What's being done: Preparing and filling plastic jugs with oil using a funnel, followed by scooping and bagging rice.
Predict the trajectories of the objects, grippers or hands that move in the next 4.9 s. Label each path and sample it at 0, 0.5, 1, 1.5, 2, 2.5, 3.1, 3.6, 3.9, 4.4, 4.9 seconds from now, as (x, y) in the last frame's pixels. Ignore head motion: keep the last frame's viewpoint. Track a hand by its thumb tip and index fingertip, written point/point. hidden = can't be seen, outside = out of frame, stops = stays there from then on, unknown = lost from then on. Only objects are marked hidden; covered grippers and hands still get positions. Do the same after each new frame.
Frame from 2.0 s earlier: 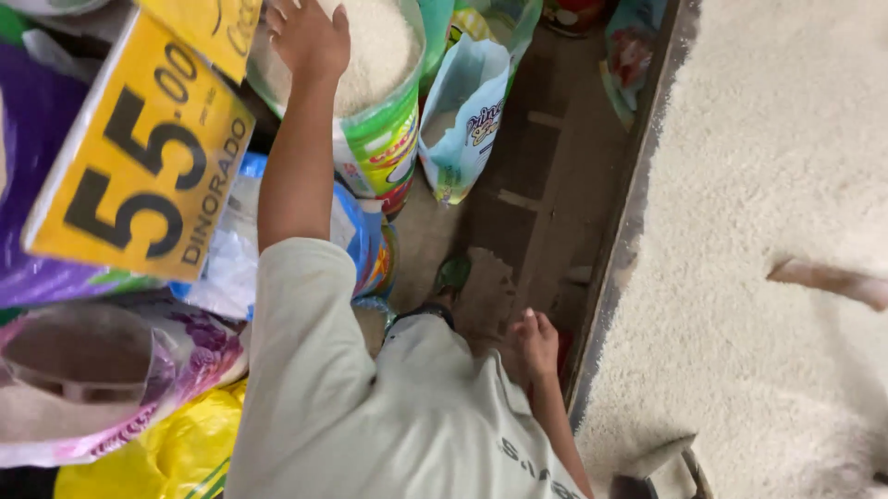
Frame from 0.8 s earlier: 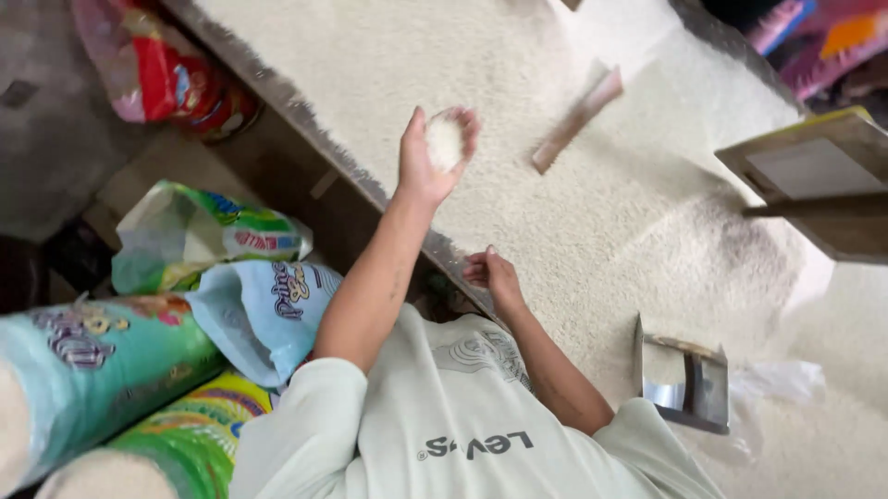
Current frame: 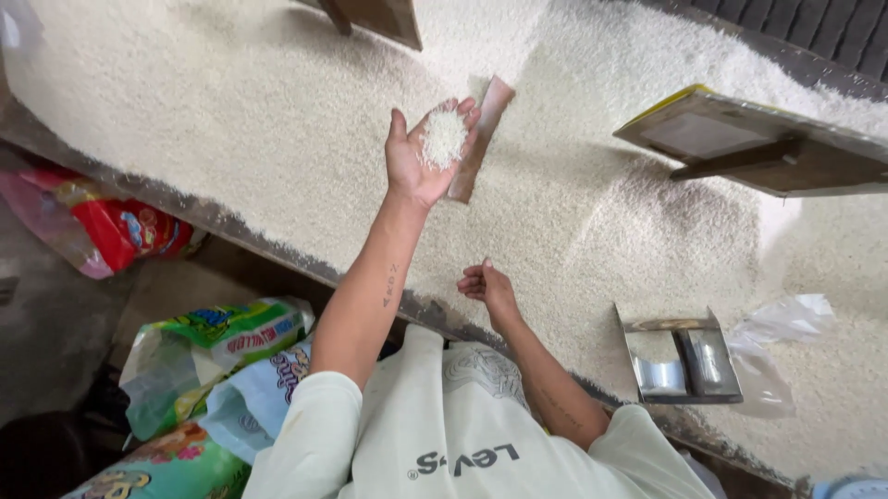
handful of white rice: (443, 137) (442, 145) (433, 160) hidden hidden hidden hidden hidden hidden hidden hidden
handful of white rice: hidden hidden hidden hidden hidden hidden hidden hidden hidden outside (416, 266)
left hand: (394, 110)/(457, 99) (400, 114)/(456, 107) (402, 127)/(449, 129) (391, 149)/(407, 176) (162, 437)/(196, 437) outside outside outside outside outside (400, 224)/(414, 247)
right hand: (489, 259)/(464, 273) (484, 260)/(461, 275) (475, 260)/(453, 277) (470, 258)/(451, 278) (422, 264)/(423, 288) (326, 351)/(339, 362) (350, 412)/(363, 411) (351, 439)/(367, 439) (334, 485)/(349, 481) (366, 407)/(374, 408) (486, 277)/(471, 285)

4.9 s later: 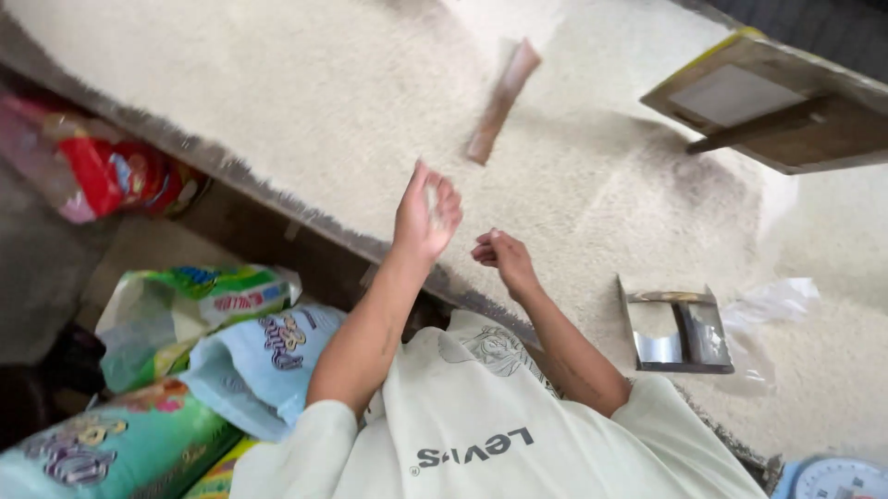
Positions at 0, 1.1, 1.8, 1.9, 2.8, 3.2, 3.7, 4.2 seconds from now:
handful of white rice: (434, 205) (517, 92) (501, 115) (489, 126) outside hidden hidden hidden
left hand: (423, 161)/(434, 185) (478, 65)/(536, 58) (503, 75)/(502, 102) (490, 86)/(489, 115) outside outside/(286, 490) unknown
right hand: (495, 233)/(478, 242) (566, 213)/(532, 216) (543, 208)/(511, 217) (538, 207)/(505, 218) outside outside outside outside

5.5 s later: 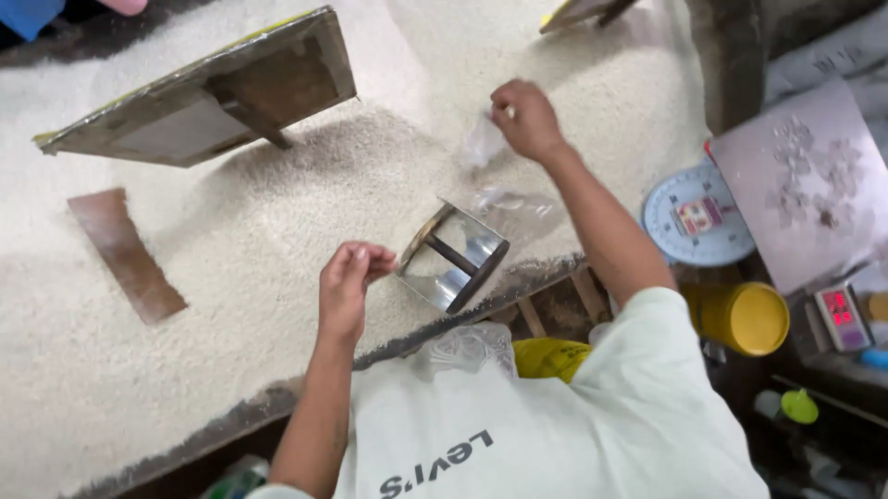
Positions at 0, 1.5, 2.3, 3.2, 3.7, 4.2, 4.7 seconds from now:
crumpled thin plastic bag: (486, 146) (382, 168) (86, 466) outside outside stops
left hand: (367, 244)/(381, 246) (368, 190)/(378, 191) (83, 491)/(68, 484) outside outside outside outside
right hand: (492, 107)/(496, 112) (485, 166)/(486, 166) (116, 443)/(88, 438) outside outside outside outside

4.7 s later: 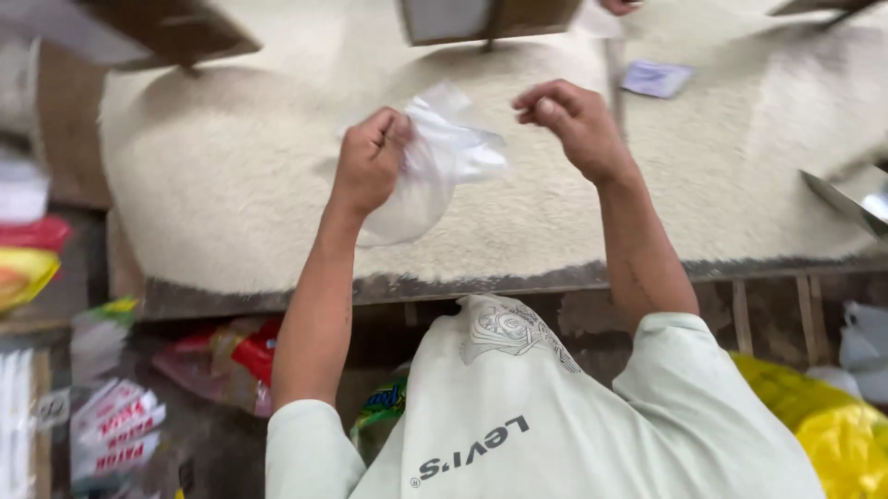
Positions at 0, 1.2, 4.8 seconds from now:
clear plastic bag: (423, 159) (785, 139) outside
left hand: (406, 116)/(405, 145) (867, 124)/(858, 115) outside
right hand: (532, 107)/(521, 106) (884, 172)/(883, 176) outside

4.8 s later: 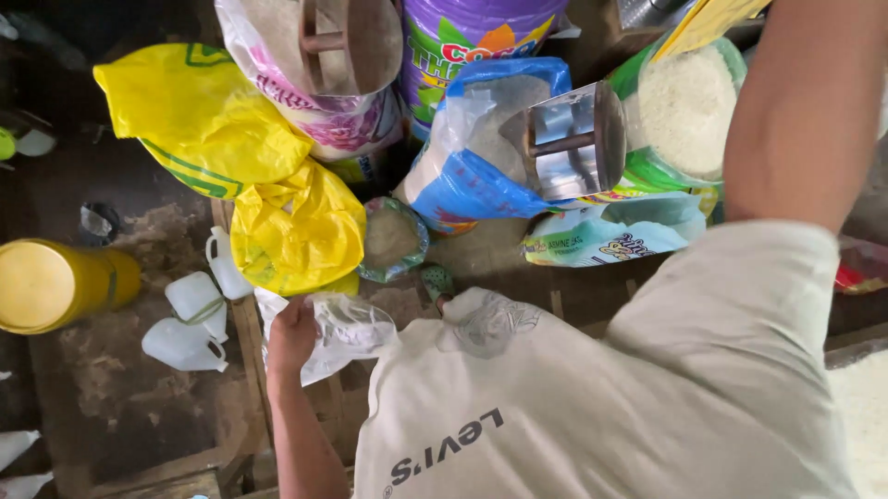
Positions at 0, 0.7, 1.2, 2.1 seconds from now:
metal rice scoop: (572, 141) (583, 167) (536, 188) (460, 221)
clear plastic bag: (337, 333) (386, 284) (367, 290) (358, 202)
left hand: (305, 305)/(311, 298) (348, 281)/(354, 270) (315, 282)/(331, 293) (398, 204)/(392, 193)
right hand: (537, 73)/(543, 40) (534, 164)/(550, 175) (524, 172)/(532, 185) (436, 234)/(446, 225)

